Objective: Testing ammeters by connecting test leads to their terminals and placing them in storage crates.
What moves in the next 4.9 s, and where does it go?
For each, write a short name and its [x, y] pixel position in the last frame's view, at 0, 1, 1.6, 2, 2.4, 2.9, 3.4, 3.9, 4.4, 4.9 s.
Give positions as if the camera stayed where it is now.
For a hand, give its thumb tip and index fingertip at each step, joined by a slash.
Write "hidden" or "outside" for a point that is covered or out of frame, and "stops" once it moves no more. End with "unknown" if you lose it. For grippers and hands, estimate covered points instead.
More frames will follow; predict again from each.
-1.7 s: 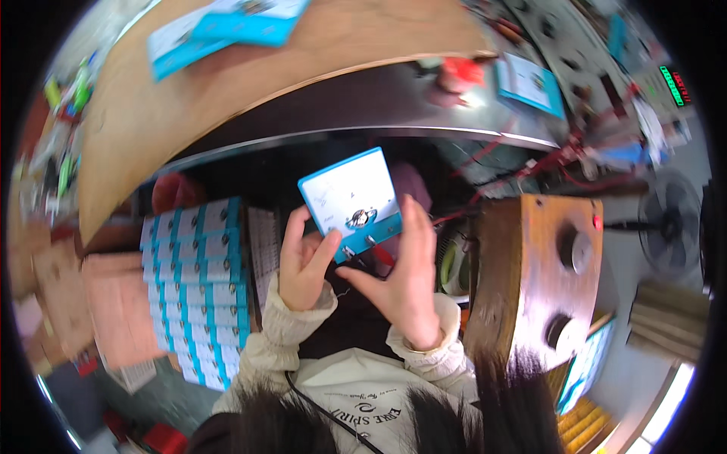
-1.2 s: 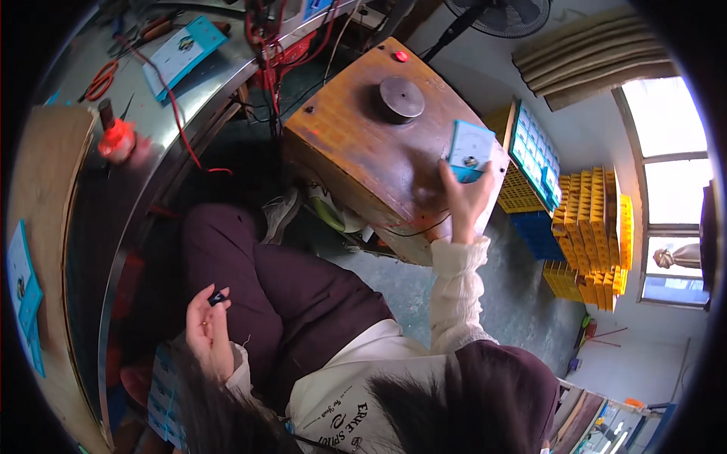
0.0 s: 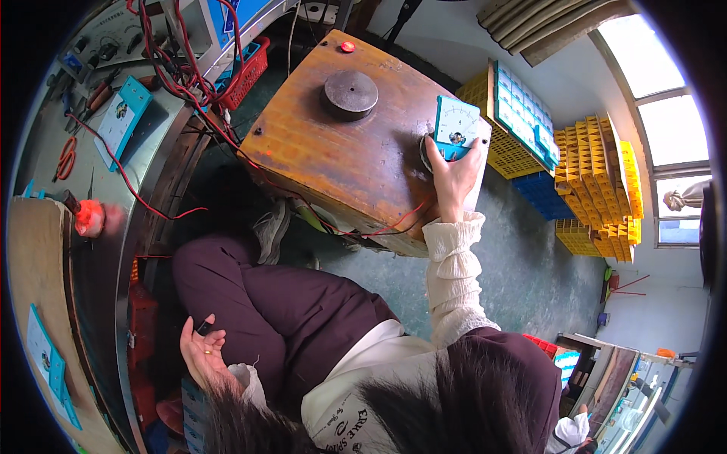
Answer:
blue and white ammeter: [457, 128] [367, 60] [184, 371] [181, 362] [178, 356] [178, 341] [183, 333] [169, 349] outside outside
red alligator clip test lead: hidden hidden [232, 363] [231, 349] [230, 344] [229, 338] [231, 334] [222, 366] [215, 264] [230, 310]
black alligator clip test lead: hidden hidden [230, 388] [227, 381] [225, 374] [225, 364] [228, 361] hidden hidden hidden
left hand: [186, 343]/[190, 319] [221, 343]/[205, 328] [205, 391]/[192, 373] [202, 383]/[187, 365] [201, 378]/[188, 358] [198, 367]/[188, 346] [200, 363]/[190, 341] [196, 391]/[182, 382] outside outside
right hand: [427, 142]/[479, 139] [333, 97]/[371, 70] [238, 371]/[229, 361] [238, 357]/[227, 347] [236, 350]/[225, 341] [238, 345]/[225, 334] [238, 343]/[228, 332] [226, 373]/[216, 367] [220, 276]/[214, 265] [230, 314]/[221, 309]

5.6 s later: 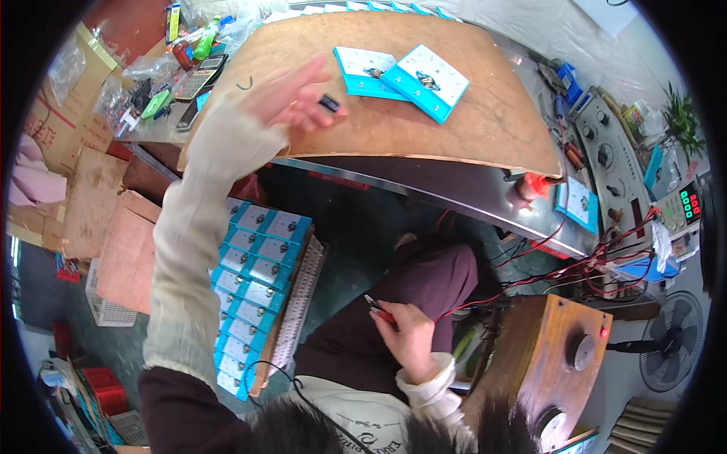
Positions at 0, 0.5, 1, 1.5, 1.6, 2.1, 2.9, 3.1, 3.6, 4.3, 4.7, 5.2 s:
blue and white ammeter: [367, 72] [312, 149] [418, 247] [410, 248] [407, 247] [416, 247] [562, 423] [563, 418] [562, 421] [559, 426] [565, 427] [401, 245]
red alligator clip test lead: [384, 314] [474, 328] [425, 311] [420, 310] [427, 304] [430, 297] hidden hidden hidden hidden hidden [410, 299]
black alligator clip test lead: hidden hidden [413, 294] [401, 299] [398, 298] [405, 299] hidden hidden hidden hidden hidden [388, 292]
small black block: [329, 103] hidden hidden hidden hidden hidden [455, 301] [460, 286] [447, 266] [437, 272] [432, 294] hidden
left hand: [323, 78]/[337, 80] [295, 190]/[290, 155] [402, 267]/[398, 239] [392, 268]/[388, 241] [390, 267]/[387, 241] [397, 270]/[397, 244] [457, 294]/[468, 279] [473, 278]/[481, 273] [446, 262]/[452, 255] [436, 267]/[441, 263] [431, 299]/[441, 288] [386, 274]/[389, 258]
right hand: [378, 314]/[386, 305] [460, 313]/[468, 312] [410, 309]/[420, 301] [404, 311]/[422, 305] [414, 308]/[430, 304] [419, 302]/[440, 292] [552, 412]/[556, 435] [549, 406]/[555, 438] [548, 411]/[554, 436] [547, 414]/[555, 443] [556, 414]/[569, 434] [387, 300]/[452, 261]

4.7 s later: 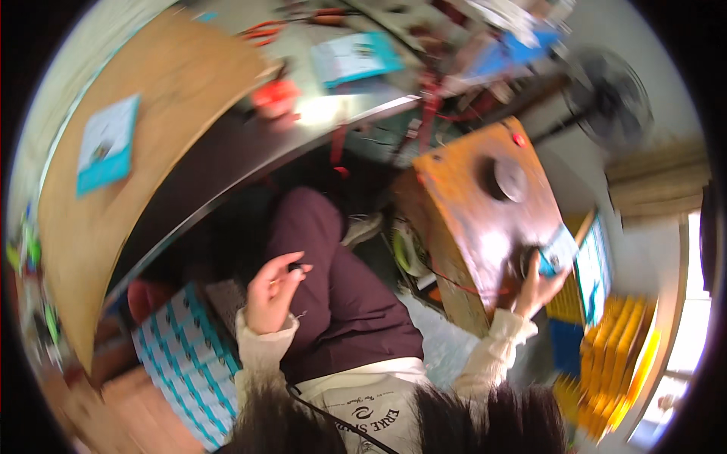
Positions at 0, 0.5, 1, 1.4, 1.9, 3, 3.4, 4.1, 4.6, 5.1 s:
blue and white ammeter: [557, 252] [227, 265] [253, 259] [263, 257] [255, 264] [232, 272] [250, 260] [166, 401] [218, 453] [218, 453]
large plywood board: [131, 159] [131, 159] [131, 159] [131, 159] [131, 159] [131, 159] [131, 159] [131, 159] [131, 159] [109, 173]
red alligator clip test lead: hidden [279, 296] [302, 291] [309, 290] [303, 292] [282, 297] [296, 290] [278, 333] [263, 319] [263, 319]
black alligator clip test lead: hidden [251, 310] [272, 311] [278, 310] [272, 315] [257, 321] [271, 313] hidden hidden hidden
left hand: [297, 273]/[300, 254] [234, 301]/[229, 282] [248, 296]/[240, 269] [252, 293]/[247, 268] [246, 300]/[240, 275] [225, 306]/[226, 287] [240, 292]/[241, 271] [187, 409]/[186, 412] [234, 447]/[232, 450] [222, 452]/outside
right hand: [536, 249]/[566, 256] [259, 314]/[267, 239] [291, 301]/[294, 290] [298, 300]/[300, 288] [295, 303]/[295, 290] [275, 310]/[272, 296] [289, 302]/[291, 288] [272, 343]/[255, 335] [275, 115]/[263, 112] [224, 89]/[215, 78]

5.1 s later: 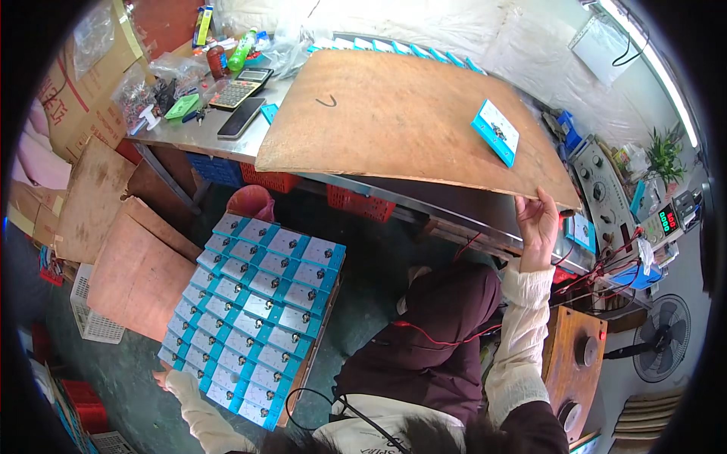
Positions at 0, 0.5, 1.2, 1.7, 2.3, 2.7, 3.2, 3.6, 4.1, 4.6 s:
blue and white ammeter: [496, 133] [496, 133] [496, 133] [496, 133] [496, 133] [313, 289] [410, 263] [452, 264] [438, 268] [438, 262]
large plywood board: [403, 123] [354, 163] [204, 355] [251, 315] [262, 309] stops
red alligator clip test lead: [401, 323] [401, 323] [401, 323] [401, 323] [401, 323] [459, 322] [530, 315] [495, 318] [481, 320] hidden
black alligator clip test lead: hidden hidden hidden hidden hidden hidden [523, 301] [483, 299] [469, 301] [470, 295]
left hand: [161, 358]/[154, 368] [148, 302]/[183, 278] outside [211, 409]/[208, 414] [221, 368]/[216, 369] [267, 323]/[258, 307] [422, 273]/[424, 262] [483, 269]/[470, 255] [464, 273]/[450, 260] [462, 268]/[449, 256]
right hand: [542, 190]/[539, 178] [535, 225]/[534, 202] [283, 339]/[274, 325] [316, 286]/[316, 278] [405, 295]/[407, 287] [379, 351]/[386, 342] [511, 300]/[521, 297] [475, 301]/[489, 299] [461, 304]/[475, 301] [525, 299]/[514, 298]

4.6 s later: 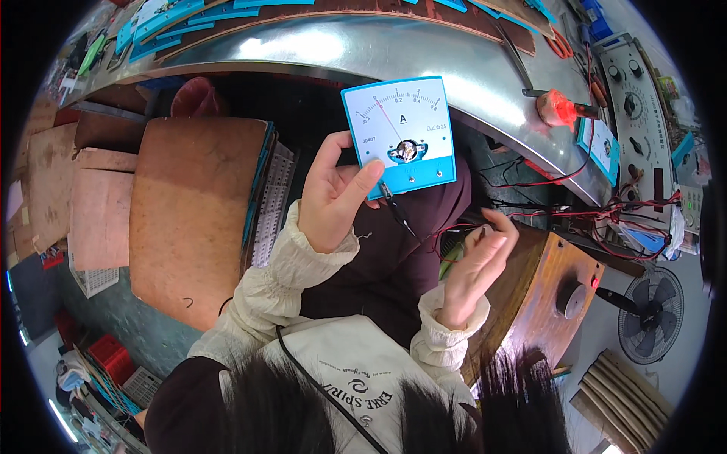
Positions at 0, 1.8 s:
blue and white ammeter: [399, 136] [543, 377]
left hand: [378, 165]/[367, 142] outside
right hand: [493, 225]/[479, 216] [528, 359]/[532, 390]

